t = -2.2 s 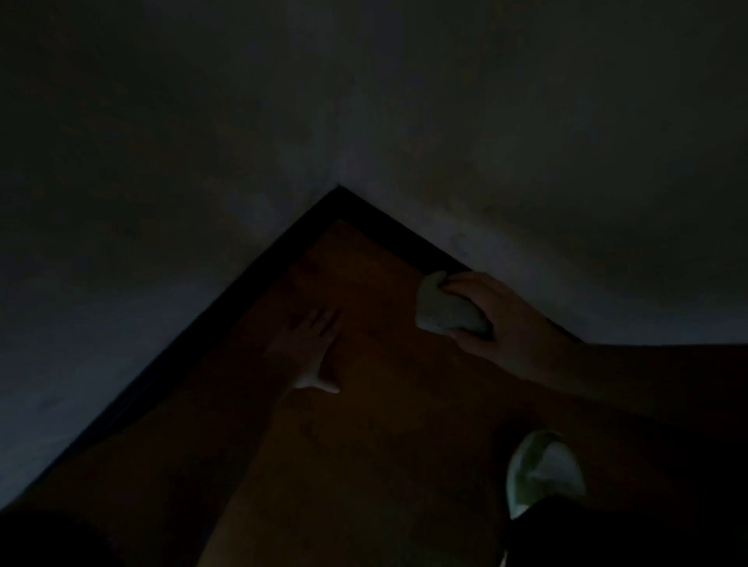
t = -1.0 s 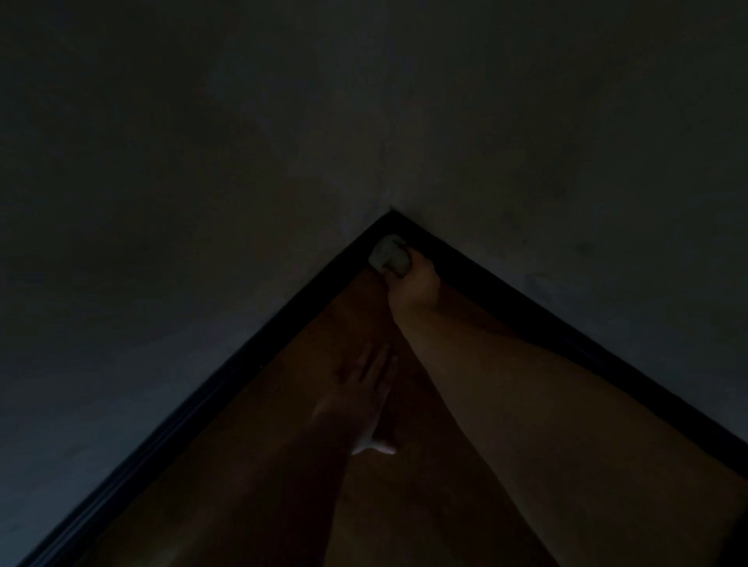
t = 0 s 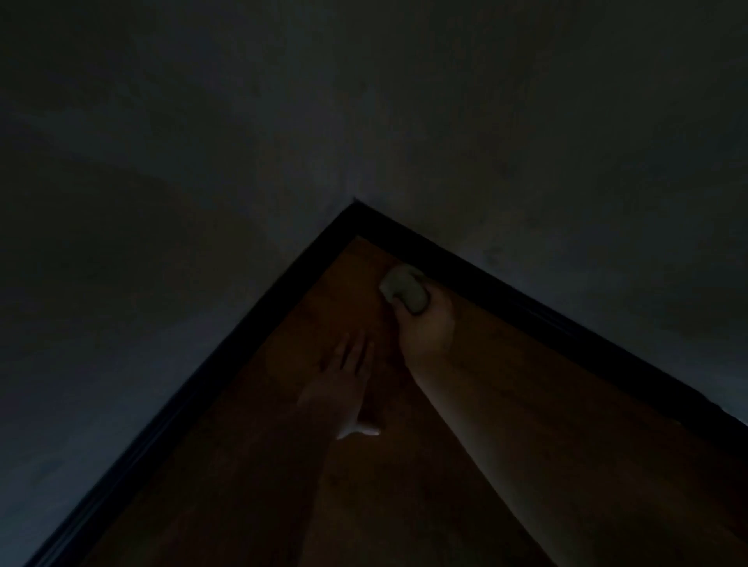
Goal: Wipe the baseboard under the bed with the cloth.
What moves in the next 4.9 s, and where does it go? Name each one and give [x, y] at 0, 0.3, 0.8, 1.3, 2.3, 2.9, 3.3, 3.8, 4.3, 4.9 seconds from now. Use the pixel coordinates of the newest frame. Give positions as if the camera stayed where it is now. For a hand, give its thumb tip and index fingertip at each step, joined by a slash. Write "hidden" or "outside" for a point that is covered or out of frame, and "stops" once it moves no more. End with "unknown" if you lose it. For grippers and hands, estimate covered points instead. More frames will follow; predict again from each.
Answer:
grey textured cloth: [404, 288] [393, 261] [520, 337] [513, 346] [731, 465] [482, 324] [391, 261] [359, 232] [412, 256] [477, 301]
left hand: [379, 431]/[369, 339] [378, 431]/[369, 338] [380, 431]/[370, 338] [466, 496]/[459, 392] [460, 488]/[456, 386] unknown
right hand: [395, 299]/[415, 283] [388, 271]/[407, 261] [511, 345]/[530, 336] [506, 359]/[526, 345] [714, 476]/[743, 473] [475, 339]/[492, 318] [385, 274]/[402, 252] [357, 241]/[372, 232] [408, 265]/[423, 259] [472, 311]/[489, 300]

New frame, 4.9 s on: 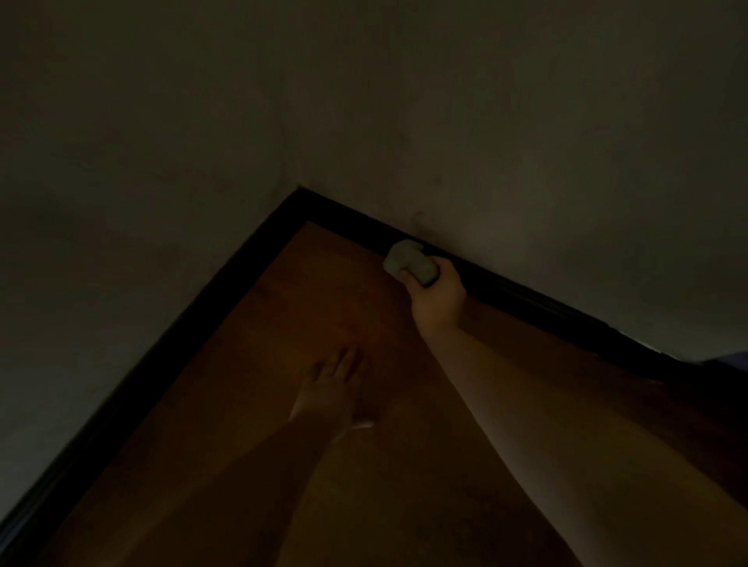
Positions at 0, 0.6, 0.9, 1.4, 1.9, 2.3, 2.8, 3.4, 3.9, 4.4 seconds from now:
grey textured cloth: [410, 262] [526, 305] [597, 337] [682, 373] [511, 301] [393, 248] [305, 199] [345, 214] [433, 256] [541, 306]
left hand: [375, 416]/[366, 349] [458, 454]/[462, 375] [476, 455]/[477, 373] [481, 458]/[490, 379] [438, 413]/[419, 339] [378, 411]/[362, 340] [353, 426]/[328, 350] [356, 425]/[330, 348] [428, 439]/[425, 356] [421, 462]/[441, 376]
right hand: [406, 270]/[422, 261] [519, 313]/[538, 306] [588, 341]/[610, 333] [674, 379]/[700, 372] [502, 311]/[523, 300] [386, 260]/[400, 242] [303, 206]/[318, 197] [341, 219]/[359, 216] [429, 262]/[444, 258] [533, 312]/[554, 309]

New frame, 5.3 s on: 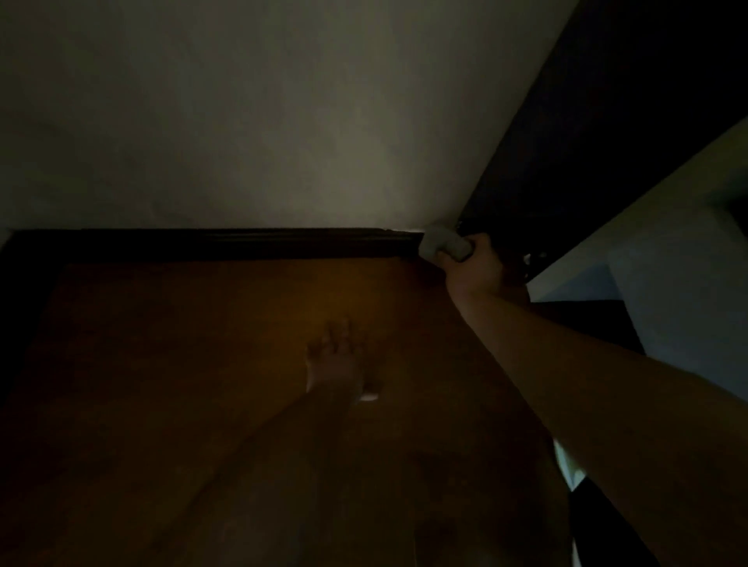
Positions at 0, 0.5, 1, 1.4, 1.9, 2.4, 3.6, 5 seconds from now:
grey textured cloth: [444, 246] [513, 277] [430, 266] [415, 261] [487, 256] [498, 245] [477, 236] [454, 255]
right hand: [439, 252]/[460, 243] [508, 293]/[530, 269] [426, 277]/[441, 259] [413, 270]/[426, 256] [481, 261]/[502, 258] [499, 251]/[519, 244] [470, 245]/[480, 224] [461, 269]/[454, 243]

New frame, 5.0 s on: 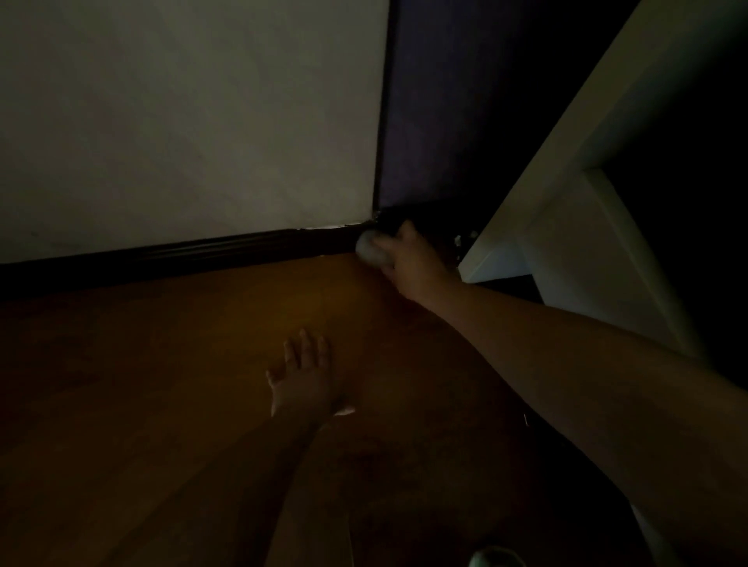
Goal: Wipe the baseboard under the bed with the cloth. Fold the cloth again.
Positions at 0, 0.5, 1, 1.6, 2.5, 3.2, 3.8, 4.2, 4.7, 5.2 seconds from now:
grey textured cloth: [374, 248] [378, 275] [610, 337] [471, 416] hidden hidden hidden hidden hidden hidden
left hand: [356, 405]/[321, 332] [352, 403]/[316, 330] [390, 338]/[386, 285] [376, 420]/[345, 351] unknown
right hand: [382, 262]/[373, 236] [375, 294]/[378, 250] [605, 396]/[575, 287] [484, 467]/[450, 384] unknown

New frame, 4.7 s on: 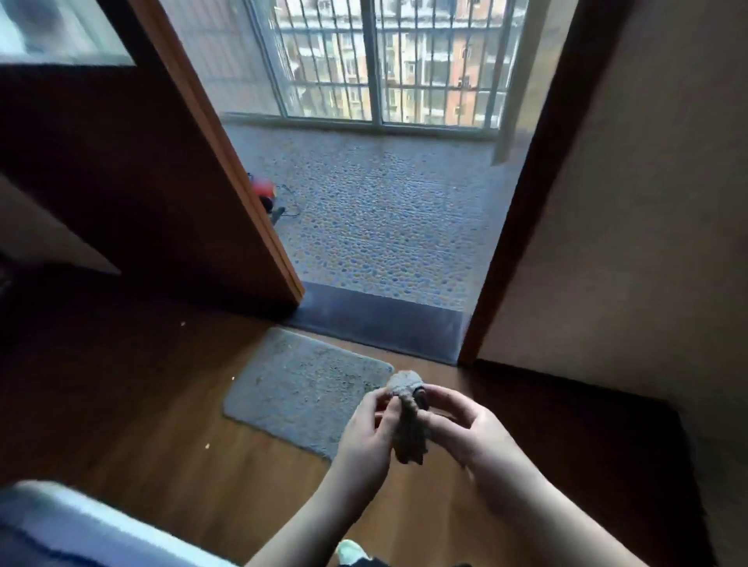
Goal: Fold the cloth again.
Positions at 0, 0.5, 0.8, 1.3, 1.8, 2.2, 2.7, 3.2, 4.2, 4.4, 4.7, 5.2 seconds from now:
grey textured cloth: [408, 415] [252, 413] [199, 396] [95, 374] outside outside outside outside outside outside outside outside
left hand: [398, 398]/[403, 394] [247, 404]/[243, 408] [180, 389]/[188, 393] [51, 399]/[57, 392] outside outside outside outside outside outside outside outside
right hand: [415, 419]/[416, 393] [253, 392]/[258, 398] [203, 377]/[207, 381] [109, 337]/[109, 345] outside outside outside outside outside outside outside outside

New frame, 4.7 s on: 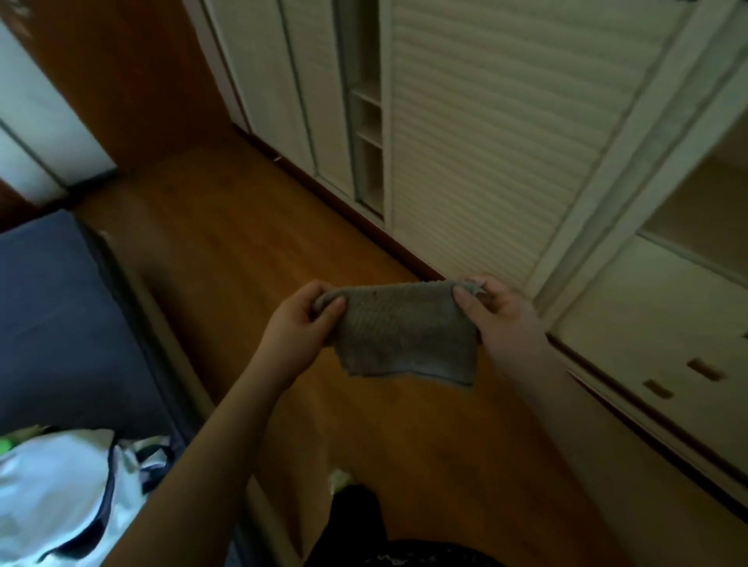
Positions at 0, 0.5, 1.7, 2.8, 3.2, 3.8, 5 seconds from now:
grey textured cloth: [407, 331] [238, 257] [173, 126] [135, 75] [103, 76] [31, 62] [9, 43]
left hand: [345, 301]/[349, 306] [228, 209]/[233, 216] [157, 119]/[160, 118] [128, 75]/[125, 74] [90, 68]/[90, 71] [30, 62]/[32, 66] outside
right hand: [456, 286]/[445, 286] [279, 211]/[279, 200] [181, 117]/[171, 122] [138, 72]/[133, 78] [110, 75]/[109, 83] [43, 46]/[23, 63] [22, 44]/[17, 34]

